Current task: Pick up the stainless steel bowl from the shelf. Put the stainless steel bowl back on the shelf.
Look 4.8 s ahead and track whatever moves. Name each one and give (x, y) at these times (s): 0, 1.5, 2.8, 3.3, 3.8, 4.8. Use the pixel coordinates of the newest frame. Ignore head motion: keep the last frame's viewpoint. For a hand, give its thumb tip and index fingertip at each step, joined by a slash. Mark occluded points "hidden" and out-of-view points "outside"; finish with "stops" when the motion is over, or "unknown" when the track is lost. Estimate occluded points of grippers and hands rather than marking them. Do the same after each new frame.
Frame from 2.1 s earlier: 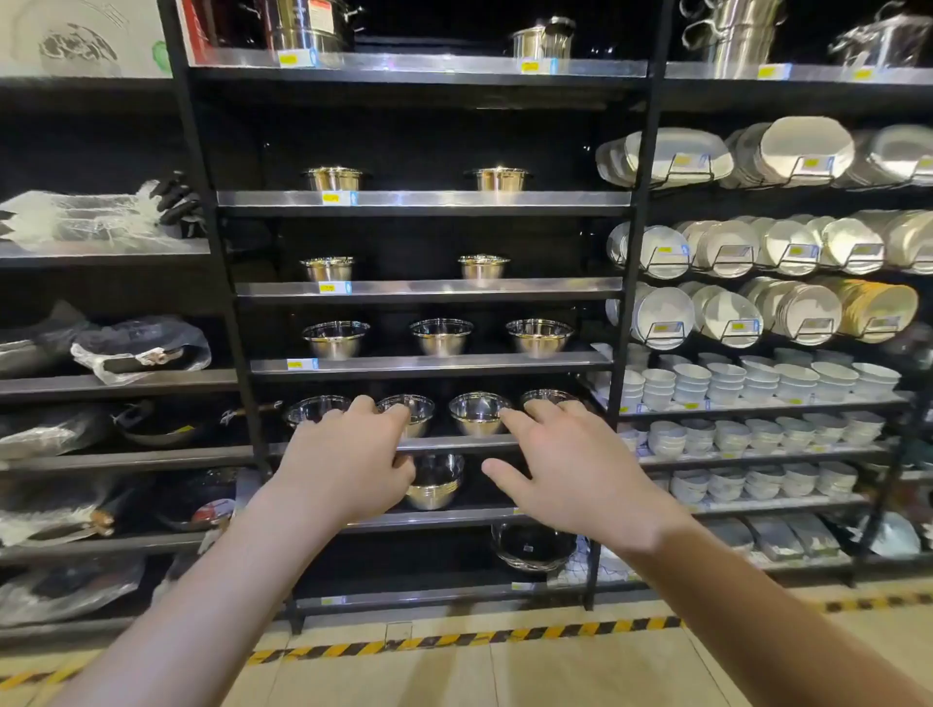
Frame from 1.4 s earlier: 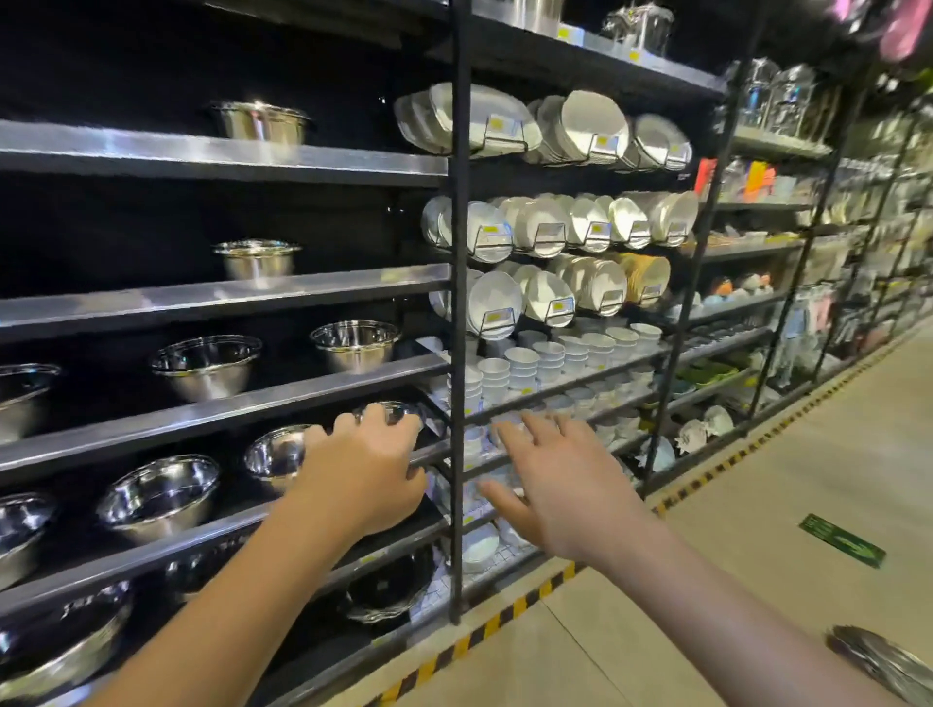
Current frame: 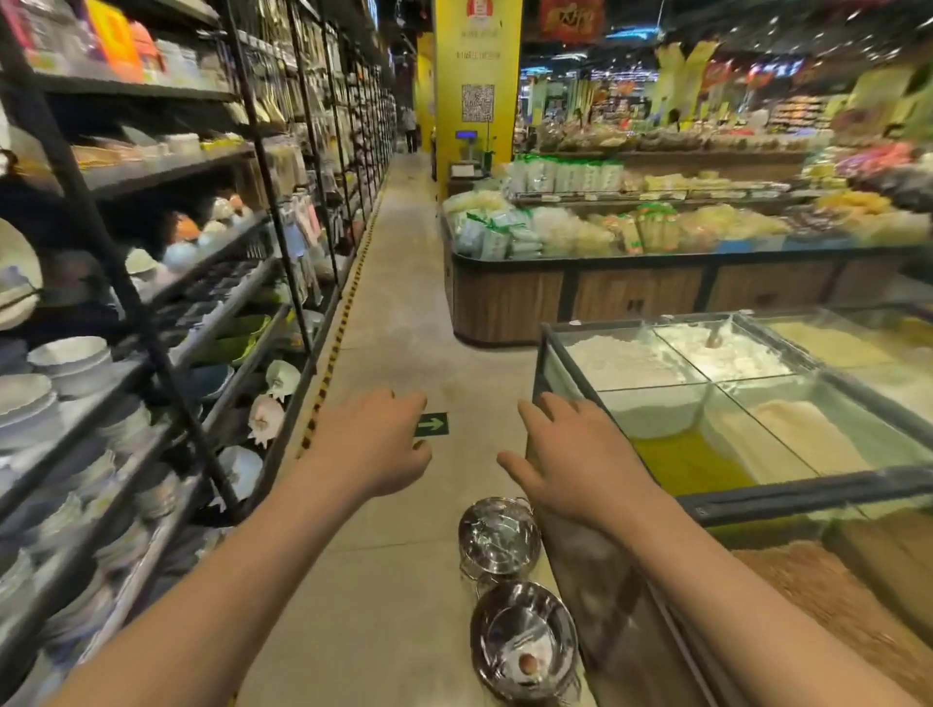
divided steel pot with label: (523, 641) (523, 641) (502, 592) (498, 474) (459, 442) (221, 579)
left hand: (436, 434)/(425, 400) outside/(487, 681) (469, 593)/(445, 564) (458, 463)/(429, 445) (420, 428)/(360, 413) (141, 657)/outside
right hand: (496, 452)/(524, 417) outside/(536, 700) (539, 596)/(570, 583) (540, 476)/(583, 458) (507, 422)/(544, 407) (242, 511)/(242, 482)

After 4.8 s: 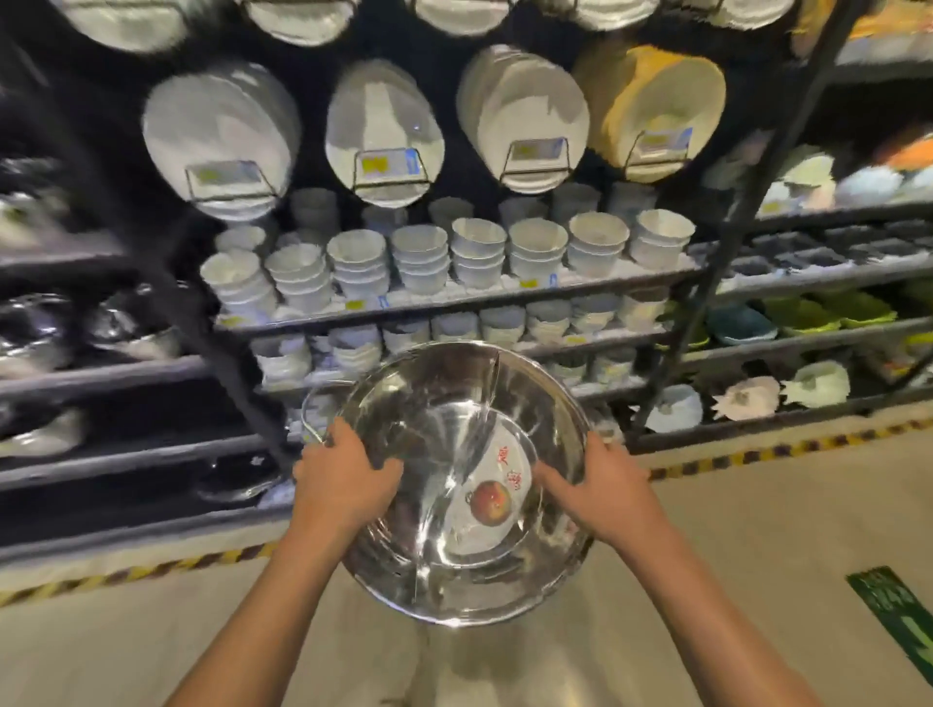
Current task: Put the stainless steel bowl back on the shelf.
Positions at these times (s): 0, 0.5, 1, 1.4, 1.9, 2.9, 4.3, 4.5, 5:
divided steel pot with label: (459, 483) (42, 589) outside outside outside outside outside outside outside
left hand: (394, 457)/(341, 436) outside outside outside outside outside outside outside outside
right hand: (532, 462)/(578, 441) (132, 509)/(193, 465) outside outside outside outside outside outside/(23, 541) outside

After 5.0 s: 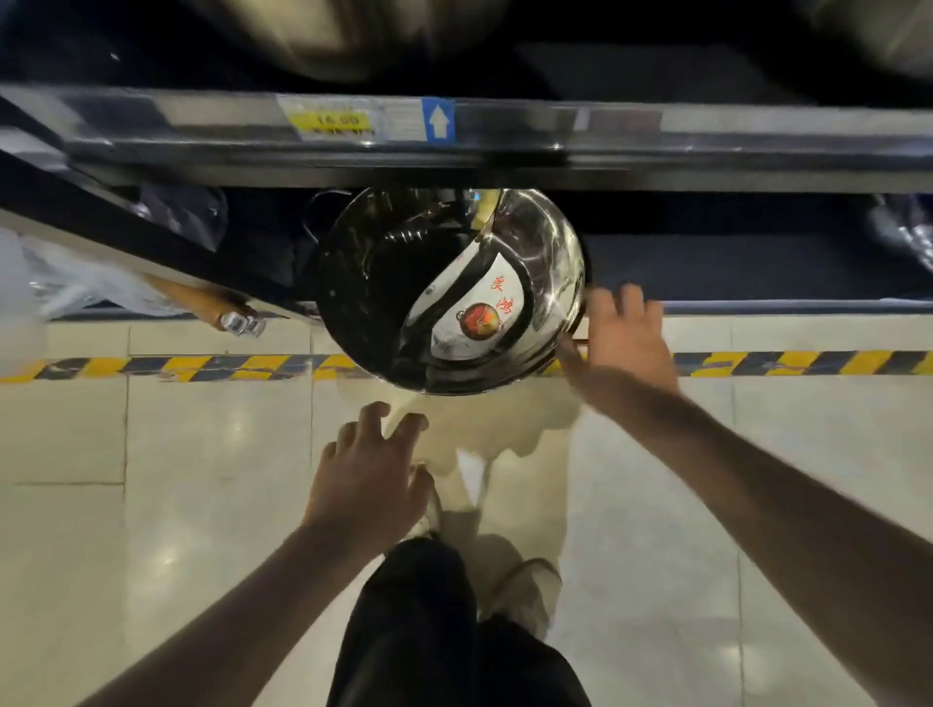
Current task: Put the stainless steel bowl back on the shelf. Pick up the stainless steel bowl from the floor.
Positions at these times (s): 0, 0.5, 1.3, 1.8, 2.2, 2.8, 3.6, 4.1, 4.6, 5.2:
divided steel pot with label: (450, 284) (451, 237) (638, 229) (638, 229) (638, 229) hidden hidden hidden hidden hidden
left hand: (429, 465)/(420, 413) (396, 367)/(392, 313) unknown
right hand: (561, 339)/(585, 302) (488, 354)/(490, 316) unknown

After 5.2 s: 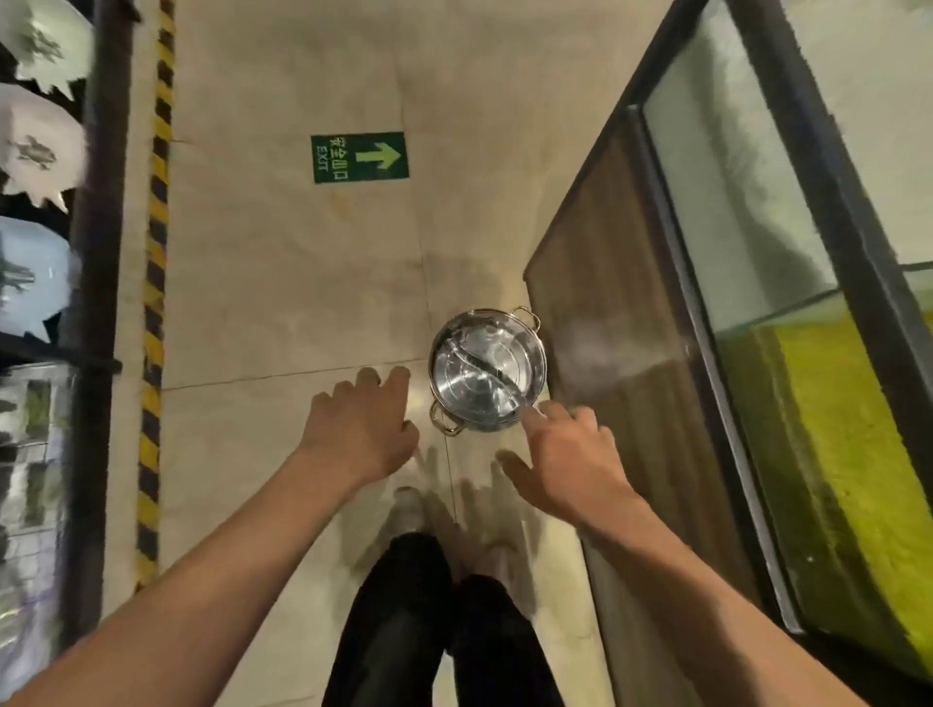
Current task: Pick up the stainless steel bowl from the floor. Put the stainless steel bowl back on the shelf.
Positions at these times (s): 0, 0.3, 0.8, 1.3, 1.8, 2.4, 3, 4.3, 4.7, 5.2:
divided steel pot with ringed bottom: (487, 369) (487, 369) (487, 369) (470, 413) (468, 420) (492, 425) (546, 226) hidden hidden hidden
left hand: (411, 419)/(400, 375) (441, 408)/(432, 383) (448, 431)/(445, 406) (409, 446)/(413, 420) (434, 417)/(412, 391) (422, 393)/(403, 351) outside unknown
right hand: (499, 452)/(520, 415) (488, 432)/(494, 408) (471, 438)/(501, 402) (453, 474)/(467, 454) (493, 423)/(512, 380) (544, 415)/(584, 350) (929, 59)/outside unknown

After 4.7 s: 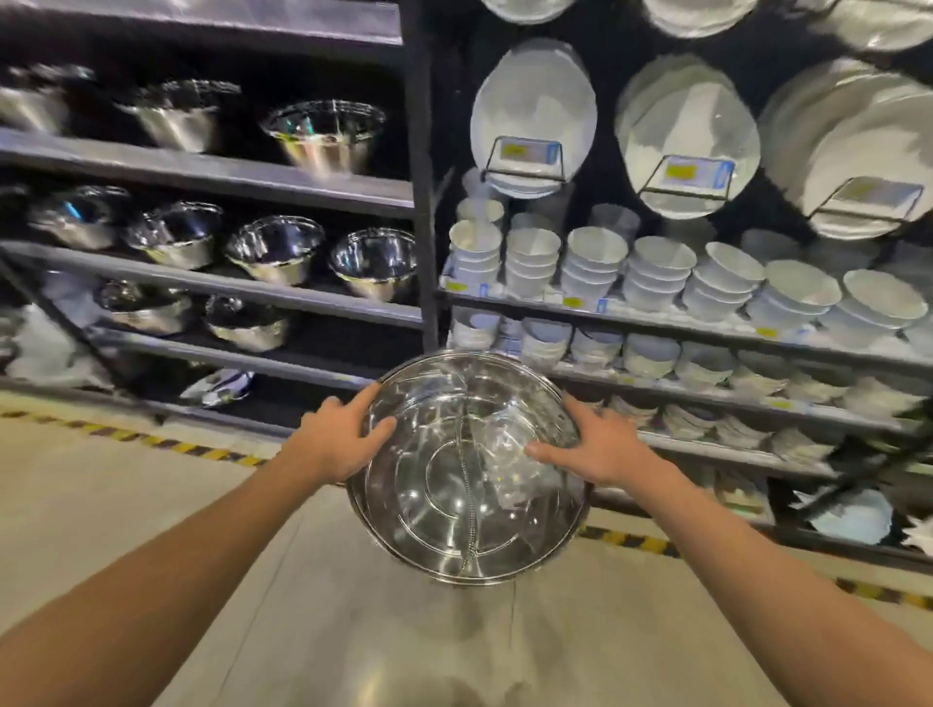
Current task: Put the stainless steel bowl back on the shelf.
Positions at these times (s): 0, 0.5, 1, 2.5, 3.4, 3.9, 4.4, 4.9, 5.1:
divided steel pot with ringed bottom: (468, 466) (294, 425) (147, 420) (323, 355) (324, 339) (336, 344) (340, 343) (332, 327) (332, 327)
left hand: (394, 418)/(379, 379) (201, 434)/(163, 417) (68, 437)/(38, 430) (303, 340)/(303, 331) (307, 355)/(306, 340) (326, 367)/(317, 338) (323, 364)/(324, 345) (295, 354)/(302, 343) (229, 335)/(228, 330)
right hand: (524, 443)/(561, 393) (331, 387)/(344, 349) (193, 386)/(223, 352) (353, 349)/(387, 348) (349, 362)/(386, 358) (357, 369)/(387, 357) (364, 371)/(382, 355) (346, 369)/(357, 365) (307, 348)/(316, 347)

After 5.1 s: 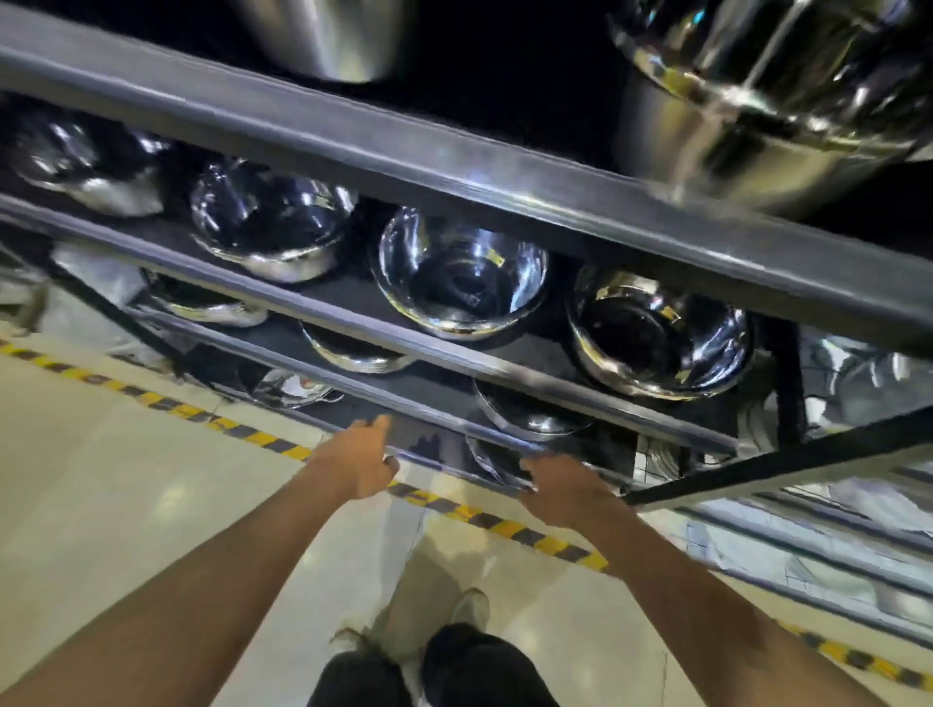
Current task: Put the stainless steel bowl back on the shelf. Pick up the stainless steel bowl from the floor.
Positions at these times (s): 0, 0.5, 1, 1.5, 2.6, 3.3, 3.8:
left hand: (393, 455)/(382, 427) outside outside outside outside outside outside
right hand: (522, 488)/(525, 470) (93, 494)/(123, 456) outside outside outside outside outside

